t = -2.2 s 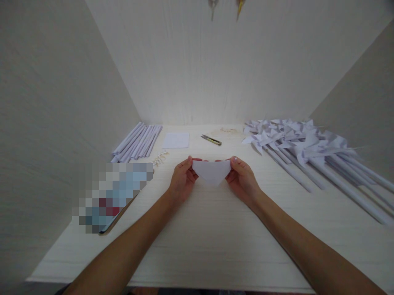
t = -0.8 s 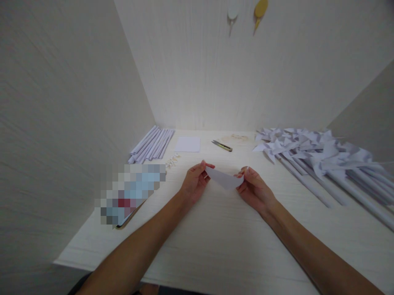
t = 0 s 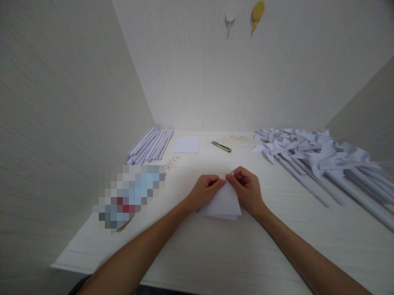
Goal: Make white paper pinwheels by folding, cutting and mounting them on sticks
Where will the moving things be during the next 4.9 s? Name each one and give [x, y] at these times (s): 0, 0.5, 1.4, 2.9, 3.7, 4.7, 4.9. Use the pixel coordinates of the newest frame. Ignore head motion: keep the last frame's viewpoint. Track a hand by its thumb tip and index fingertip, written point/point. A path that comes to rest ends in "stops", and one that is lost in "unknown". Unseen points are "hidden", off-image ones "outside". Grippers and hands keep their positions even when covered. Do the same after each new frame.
white square paper sheet: [223, 202] [231, 197] [243, 183] [228, 171] [227, 173] [219, 168] [219, 169]
left hand: [226, 179]/[219, 191] [230, 182]/[218, 192] [227, 182]/[220, 191] [226, 187]/[219, 164] [221, 177]/[224, 168] [212, 165]/[214, 173] [211, 163]/[215, 168]
right hand: [225, 176]/[232, 181] [235, 167]/[241, 175] [246, 159]/[249, 170] [228, 170]/[241, 180] [227, 171]/[240, 180] [223, 174]/[223, 177] [223, 175]/[223, 178]

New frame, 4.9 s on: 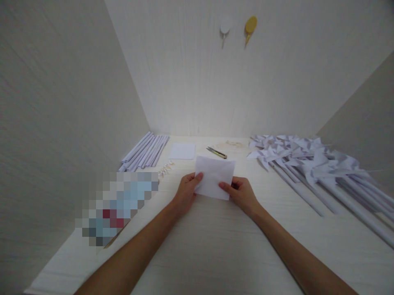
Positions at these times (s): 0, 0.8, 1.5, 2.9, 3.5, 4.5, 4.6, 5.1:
white square paper sheet: [214, 177] [222, 181] [194, 164] [207, 149] [211, 143] [217, 149] stops
small metal thread snips: [217, 152] [217, 152] [217, 152] [235, 178] [231, 181] [227, 186] stops
left hand: [206, 172]/[210, 176] [208, 178]/[204, 183] [187, 162]/[187, 160] [214, 162]/[212, 165] [218, 160]/[216, 163] [221, 164]/[220, 164] stops
right hand: [218, 184]/[218, 186] [235, 174]/[235, 184] [218, 153]/[221, 151] [236, 173]/[227, 175] [229, 179]/[222, 186] [226, 184]/[221, 194] stops

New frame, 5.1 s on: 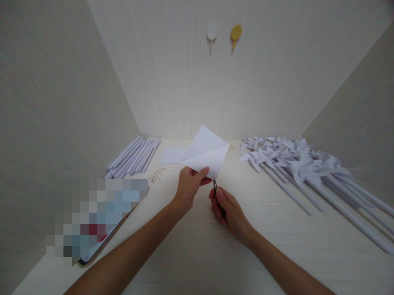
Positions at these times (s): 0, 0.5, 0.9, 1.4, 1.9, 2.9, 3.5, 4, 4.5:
white square paper sheet: [206, 152] [207, 152] [207, 152] [208, 152] [207, 152] [210, 157] [214, 160] stops
small metal thread snips: [216, 189] [216, 189] [216, 189] [216, 189] [217, 188] [219, 187] [221, 185] stops
left hand: [212, 168]/[211, 167] [212, 168]/[211, 167] [213, 168]/[211, 168] [213, 169]/[211, 170] [214, 169]/[213, 171] [217, 174]/[215, 174] [219, 177]/[219, 176] [221, 179]/[220, 177] [221, 180]/[222, 180]
right hand: [216, 188]/[211, 199] [216, 188]/[211, 199] [216, 189]/[211, 200] [216, 189]/[214, 202] [216, 187]/[216, 202] [217, 186]/[217, 200] [218, 185]/[217, 198] stops

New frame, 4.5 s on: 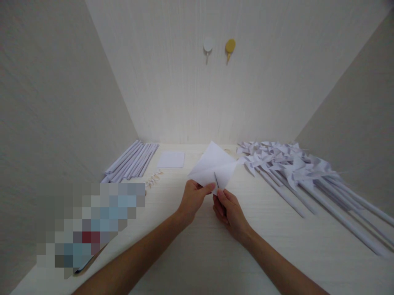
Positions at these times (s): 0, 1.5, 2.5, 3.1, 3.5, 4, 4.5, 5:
white square paper sheet: [213, 166] [197, 151] [204, 156] stops
left hand: [218, 184]/[218, 184] [205, 168]/[202, 175] [207, 172]/[211, 182] [207, 171]/[211, 182] [207, 171]/[211, 182] [207, 172]/[212, 182] stops

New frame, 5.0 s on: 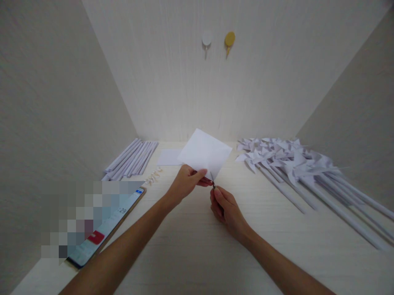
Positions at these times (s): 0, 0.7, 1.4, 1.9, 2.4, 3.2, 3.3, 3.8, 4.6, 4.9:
white square paper sheet: [204, 153] [210, 157] [213, 160] [215, 163] [216, 164] [213, 165] [210, 166] [197, 142] [204, 150] [205, 151]
left hand: [209, 171]/[212, 180] [212, 176]/[216, 181] [213, 179]/[214, 184] [215, 182]/[215, 187] [216, 183]/[215, 188] [199, 165]/[196, 167] [194, 166]/[188, 169] [198, 161]/[194, 168] [212, 171]/[211, 171] [212, 172]/[210, 173]

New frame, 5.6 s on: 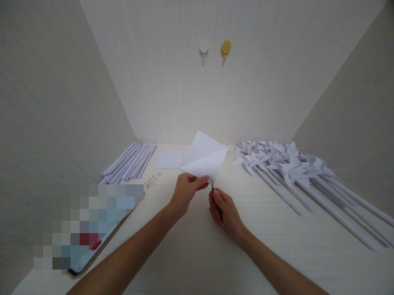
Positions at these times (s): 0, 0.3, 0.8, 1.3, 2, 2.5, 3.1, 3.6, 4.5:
white square paper sheet: [204, 157] [208, 160] [210, 162] [215, 164] [215, 165] [210, 166] [192, 148] [196, 151] [200, 154]
left hand: [212, 177]/[209, 180] [215, 179]/[212, 181] [215, 183]/[214, 185] [217, 186]/[217, 188] [219, 187]/[218, 184] [206, 173]/[203, 168] [196, 163]/[190, 166] [202, 167]/[198, 170] [204, 170]/[200, 174]

